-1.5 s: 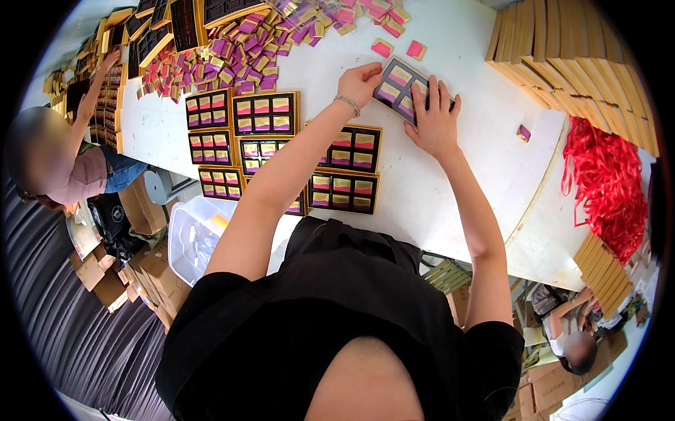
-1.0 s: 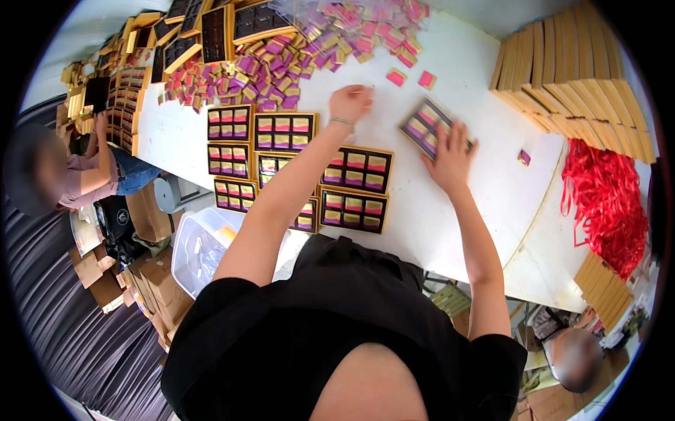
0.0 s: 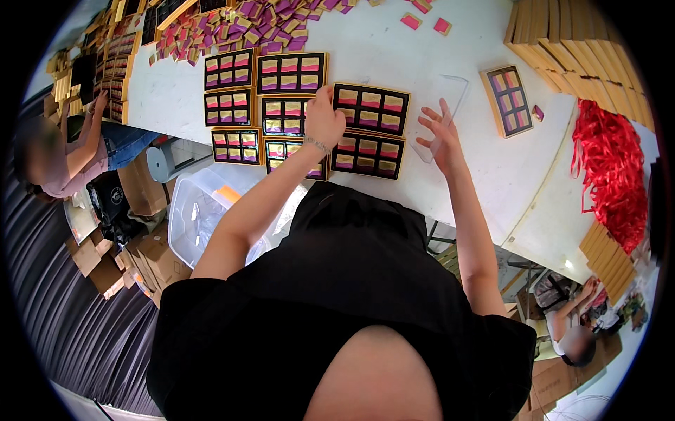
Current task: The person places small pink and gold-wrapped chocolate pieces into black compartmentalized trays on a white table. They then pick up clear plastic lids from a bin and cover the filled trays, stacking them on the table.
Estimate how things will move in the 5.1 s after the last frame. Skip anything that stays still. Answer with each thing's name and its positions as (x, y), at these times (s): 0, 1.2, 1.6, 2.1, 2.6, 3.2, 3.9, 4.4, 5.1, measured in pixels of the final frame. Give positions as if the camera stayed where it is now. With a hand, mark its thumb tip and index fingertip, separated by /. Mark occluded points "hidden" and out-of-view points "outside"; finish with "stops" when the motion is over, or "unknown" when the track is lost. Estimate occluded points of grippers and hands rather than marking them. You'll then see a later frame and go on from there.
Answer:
filled black and gold chocolate tray: (370, 109) (412, 90) (411, 87) (411, 88) (472, 110) stops
filled black and gold chocolate tray: (367, 155) (367, 155) (367, 155) (367, 155) (367, 155) (367, 153) (394, 130) (396, 124) (468, 111)
clear plastic lid: (441, 118) (412, 90) (411, 87) (411, 88) (472, 110) stops
clear plastic lid: hidden hidden hidden hidden (356, 40) (438, 209) (393, 152) (396, 124) (468, 111)
left hand: (338, 110)/(331, 90) (379, 77)/(371, 62) (383, 75)/(372, 62) (388, 70)/(377, 63) (374, 29)/(373, 31) (350, 172)/(381, 138) (364, 92)/(357, 84) (372, 97)/(370, 91) (420, 83)/(413, 67)
right hand: (434, 121)/(443, 103) (403, 114)/(403, 69) (400, 113)/(406, 69) (400, 109)/(410, 65) (428, 118)/(474, 85) (448, 206)/(448, 193) (409, 182)/(438, 151) (385, 150)/(398, 112) (453, 135)/(482, 109)

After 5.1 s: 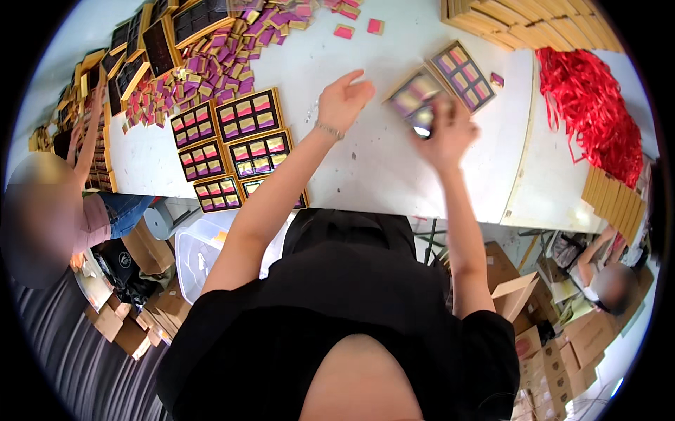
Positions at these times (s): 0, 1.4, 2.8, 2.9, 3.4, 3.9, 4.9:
filled black and gold chocolate tray: (424, 103) (472, 79) stops
filled black and gold chocolate tray: (264, 192) (265, 196) (311, 192) (310, 191) (348, 176) (433, 118) (433, 118)
filled black and gold chocolate tray: (259, 155) (259, 155) (259, 155) (259, 155) (259, 155) (308, 158) (386, 150)
clear plastic lid: (424, 103) (472, 79) stops
clear plastic lid: hidden (380, 152) (314, 190) (314, 189) (349, 175) (433, 118) (433, 118)
left hand: (369, 90)/(360, 75) (262, 201)/(255, 196) (280, 185)/(290, 185) (283, 185)/(290, 184) (265, 172)/(272, 175) (299, 170)/(295, 179) (348, 152)/(352, 154)
right hand: (416, 131)/(437, 97) (383, 155)/(389, 112) (330, 207)/(304, 181) (329, 207)/(303, 181) (366, 192)/(352, 161) (376, 21)/outside (332, 233)/(355, 141)

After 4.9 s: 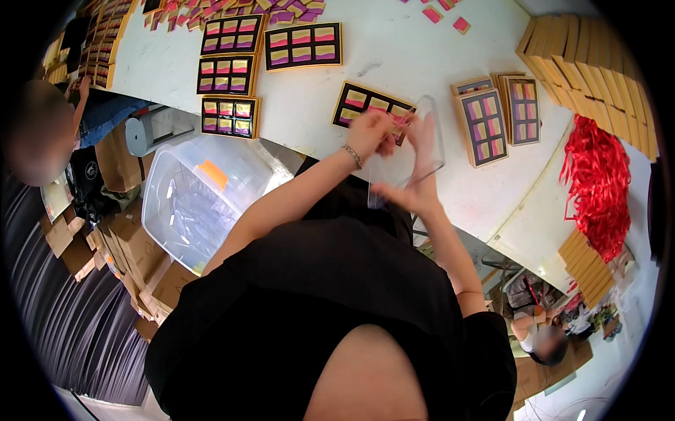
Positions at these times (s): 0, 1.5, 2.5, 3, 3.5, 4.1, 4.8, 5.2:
filled black and gold chocolate tray: (372, 112) (372, 112) (372, 112) (372, 112) (372, 112) (479, 148) hidden hidden
filled black and gold chocolate tray: (303, 46) (350, 90) (343, 89) (343, 85) (429, 146) (511, 140) (552, 124) (547, 87)
clear plastic lid: (407, 153) (424, 137) (424, 137) (424, 137) hidden hidden hidden hidden
clear plastic lid: hidden outside (330, 87) (337, 83) (434, 146) (528, 148) (561, 127) (562, 90)
left hand: (389, 122)/(392, 126) (348, 127)/(373, 82) (310, 79)/(306, 72) (312, 78)/(299, 67) (402, 118)/(396, 98) (496, 112)/(485, 87) (519, 68)/(500, 66) (500, 62)/(503, 69)
right hand: (369, 195)/(419, 114) outside (363, 118)/(345, 70) (346, 111)/(337, 69) (435, 162)/(467, 159) (501, 161)/(500, 144) (562, 168)/(541, 138) (538, 121)/(512, 93)

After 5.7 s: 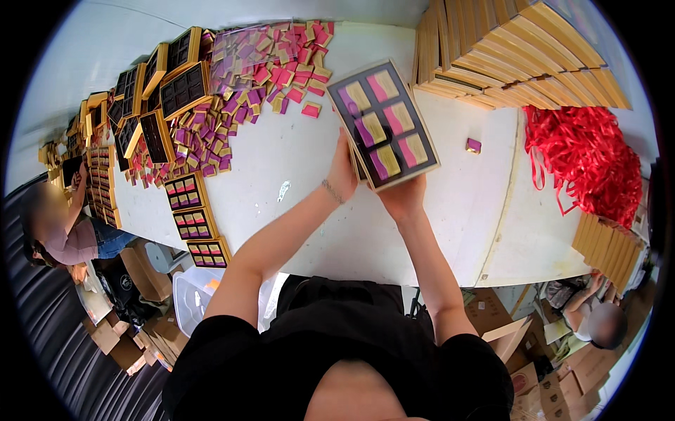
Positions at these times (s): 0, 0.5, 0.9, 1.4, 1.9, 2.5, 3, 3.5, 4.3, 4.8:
filled black and gold chocolate tray: (384, 123) (407, 16) (394, 27) (394, 27) (394, 27) (394, 27) (394, 27) (394, 27) hidden hidden
filled black and gold chocolate tray: (208, 253) (208, 253) (208, 253) (220, 247) (239, 250) (252, 227) (252, 227) (258, 221) (274, 201) (289, 186)
clear plastic lid: (384, 123) (406, 15) (382, 28) (382, 28) (382, 28) (382, 28) (382, 28) (382, 28) hidden hidden
clear plastic lid: hidden hidden hidden hidden (276, 39) (284, 219) (298, 239) (269, 210) (286, 190) (297, 178)
clear plastic lid: hidden hidden hidden hidden hidden hidden hidden (208, 273) (223, 234) (200, 273)
left hand: (342, 126)/(369, 123) (365, 15)/(395, 29) (350, 139)/(327, 105) (225, 256)/(190, 242) (246, 271)/(212, 250) (258, 254)/(212, 219) (271, 247)/(270, 238) (211, 256)/(218, 250) (245, 220)/(248, 201) (240, 220)/(247, 205)
right hand: (423, 152)/(392, 139) (411, 69)/(400, 64) (445, 71)/(432, 74) (208, 207)/(200, 185) (274, 69)/(264, 43) (279, 230)/(252, 220) (322, 279)/(289, 233) (291, 229)/(257, 200) (281, 215)/(263, 190) (292, 209)/(271, 188)

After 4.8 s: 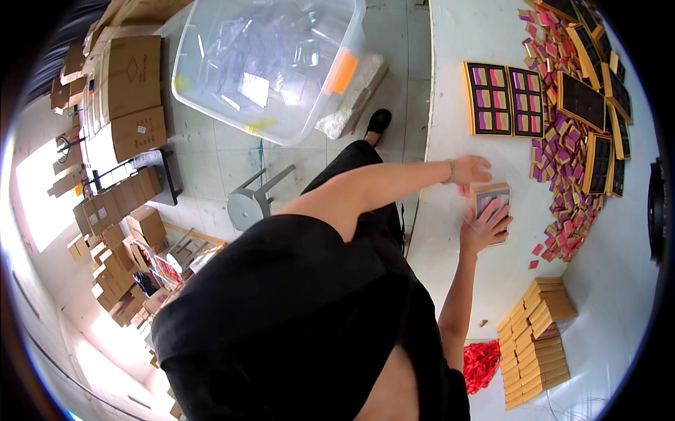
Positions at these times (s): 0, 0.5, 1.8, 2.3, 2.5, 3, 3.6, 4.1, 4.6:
filled black and gold chocolate tray: (491, 213) (503, 273) stops
filled black and gold chocolate tray: (488, 99) (488, 99) (488, 99) (481, 111) (473, 119) (463, 163) (481, 260) stops
filled black and gold chocolate tray: (526, 102) (526, 102) (526, 102) (526, 102) (526, 102) (526, 102) (526, 102) (511, 97) (513, 101)
clear plastic lid: (491, 213) (504, 274) stops
clear plastic lid: (469, 147) (423, 101) (504, 105) (498, 108) (491, 116) (483, 159) (511, 250) stops
clear plastic lid: hidden hidden (495, 18) (503, 23) (503, 23) (503, 23) (491, 95) (511, 97) (513, 101)
left hand: (488, 178)/(487, 168) (409, 122)/(402, 110) outside (492, 73)/(490, 62) (481, 84)/(483, 70) (483, 44)/(493, 25) (521, 78)/(509, 83) (518, 63)/(510, 61) (517, 70)/(514, 66)
right hand: (468, 206)/(497, 201) (436, 153)/(450, 124) (467, 128)/(514, 129) (460, 130)/(504, 118) (455, 131)/(497, 116) (448, 160)/(489, 156) (467, 135)/(520, 92) (494, 104)/(533, 92) (495, 107)/(535, 97)

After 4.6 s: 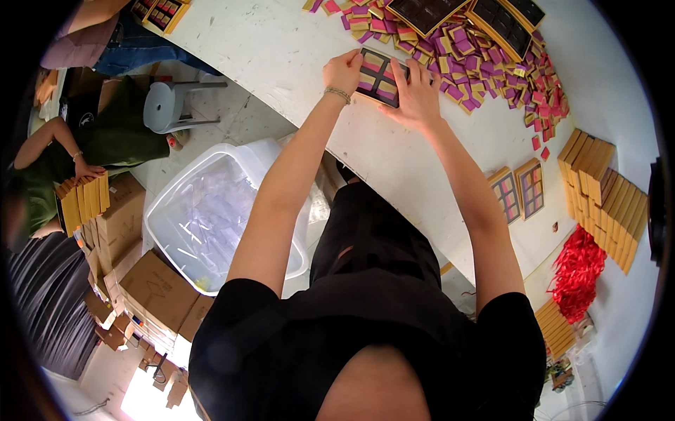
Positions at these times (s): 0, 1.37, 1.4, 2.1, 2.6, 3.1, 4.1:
filled black and gold chocolate tray: (388, 81) (531, 201) (533, 199) (526, 221) (527, 205) (514, 206) (624, 186)
clear plastic lid: (388, 81) (535, 205) (536, 203) (529, 223) (532, 209) (521, 210) (625, 190)
left hand: (361, 57)/(357, 53) (534, 185)/(528, 165) (539, 181)/(534, 162) (525, 206)/(521, 182) (529, 171)/(521, 167) (511, 201)/(507, 170) (628, 186)/(621, 184)
right hand: (384, 105)/(395, 60) (529, 215)/(528, 211) (534, 211)/(532, 207) (527, 229)/(526, 219) (532, 221)/(528, 215) (519, 218)/(514, 211) (606, 191)/(605, 186)

